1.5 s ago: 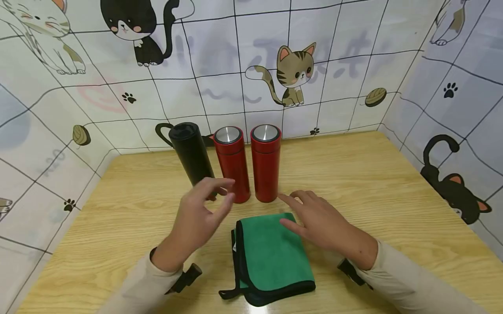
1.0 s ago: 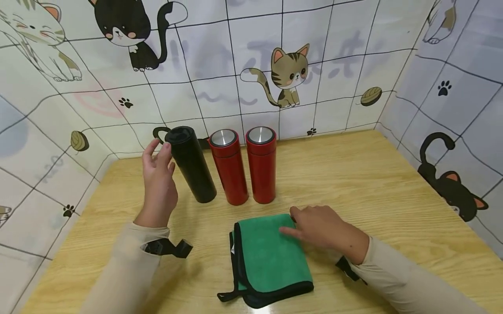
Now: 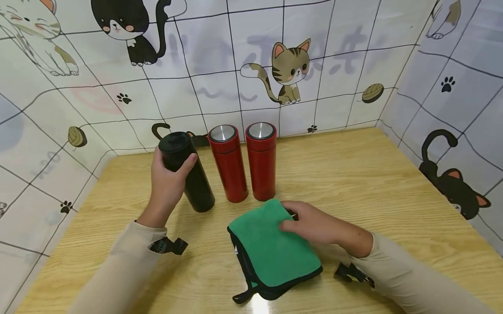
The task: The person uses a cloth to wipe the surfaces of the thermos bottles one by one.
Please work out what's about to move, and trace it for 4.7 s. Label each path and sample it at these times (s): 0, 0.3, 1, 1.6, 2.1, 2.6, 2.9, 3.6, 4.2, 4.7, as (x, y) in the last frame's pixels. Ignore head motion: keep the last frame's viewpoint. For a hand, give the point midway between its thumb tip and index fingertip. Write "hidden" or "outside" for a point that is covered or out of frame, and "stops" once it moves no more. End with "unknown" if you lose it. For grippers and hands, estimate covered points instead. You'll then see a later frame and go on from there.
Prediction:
black thermos bottle: (190, 173) (194, 183) (228, 217) (250, 225) stops
green cloth with black trim: (273, 247) (283, 233) (287, 209) (283, 214) (281, 215) stops
left hand: (189, 146) (196, 158) (237, 193) (261, 204) (254, 202) stops
right hand: (278, 221) (284, 205) (293, 186) (281, 204) (271, 210) (271, 215) (278, 206) (273, 209) (273, 209) (276, 206)

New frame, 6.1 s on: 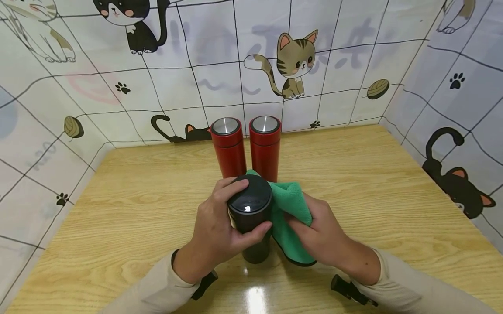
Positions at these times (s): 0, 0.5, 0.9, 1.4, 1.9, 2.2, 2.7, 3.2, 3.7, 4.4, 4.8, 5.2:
right hand: (281, 202) (274, 212) (277, 212) (281, 208) (284, 204) (289, 200) (285, 201) (281, 202) (280, 202) (282, 201) (278, 202) (277, 204)

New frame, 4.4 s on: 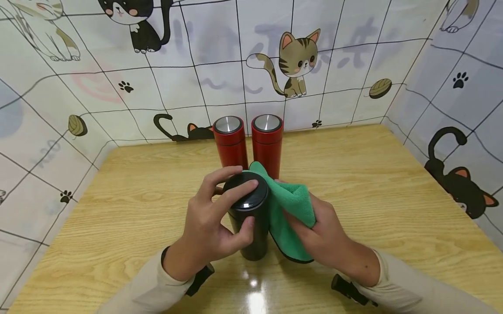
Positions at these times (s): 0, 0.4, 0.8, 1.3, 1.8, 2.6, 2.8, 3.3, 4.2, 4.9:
left hand: (255, 199) (260, 200) (261, 197) (260, 199) (259, 200) (264, 201) (264, 200) (262, 200) (259, 200) (265, 204)

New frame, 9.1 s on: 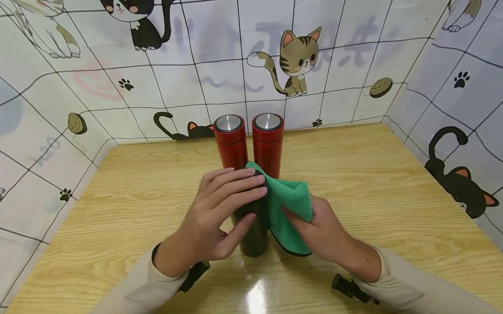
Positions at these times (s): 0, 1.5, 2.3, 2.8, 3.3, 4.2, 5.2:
left hand: (263, 203) (262, 208) (258, 207) (256, 208) (250, 206) (246, 189) (259, 197)

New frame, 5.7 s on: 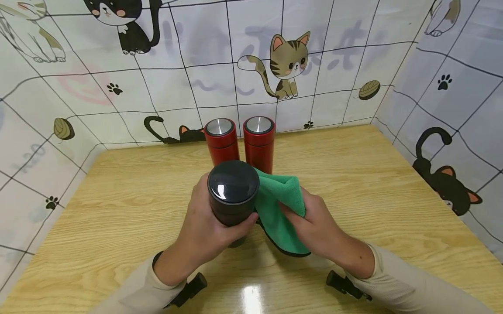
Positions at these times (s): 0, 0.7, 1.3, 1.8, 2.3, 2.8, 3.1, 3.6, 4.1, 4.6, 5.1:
black thermos bottle: (233, 208) (231, 204) (232, 214) (227, 224) (222, 225) (221, 224) (218, 223) (219, 227) (223, 235) (222, 233) (229, 235)
green cloth with black trim: (279, 205) (281, 211) (286, 208) (286, 204) (283, 198) (280, 197) (279, 198) (282, 200) (281, 201) (280, 202) (290, 206)
left hand: (246, 194) (243, 194) (247, 203) (253, 211) (249, 213) (246, 215) (242, 213) (245, 216) (251, 222) (248, 220) (259, 224)
right hand: (279, 194) (283, 191) (289, 188) (286, 194) (278, 196) (275, 199) (274, 202) (277, 199) (277, 203) (275, 206) (289, 200)

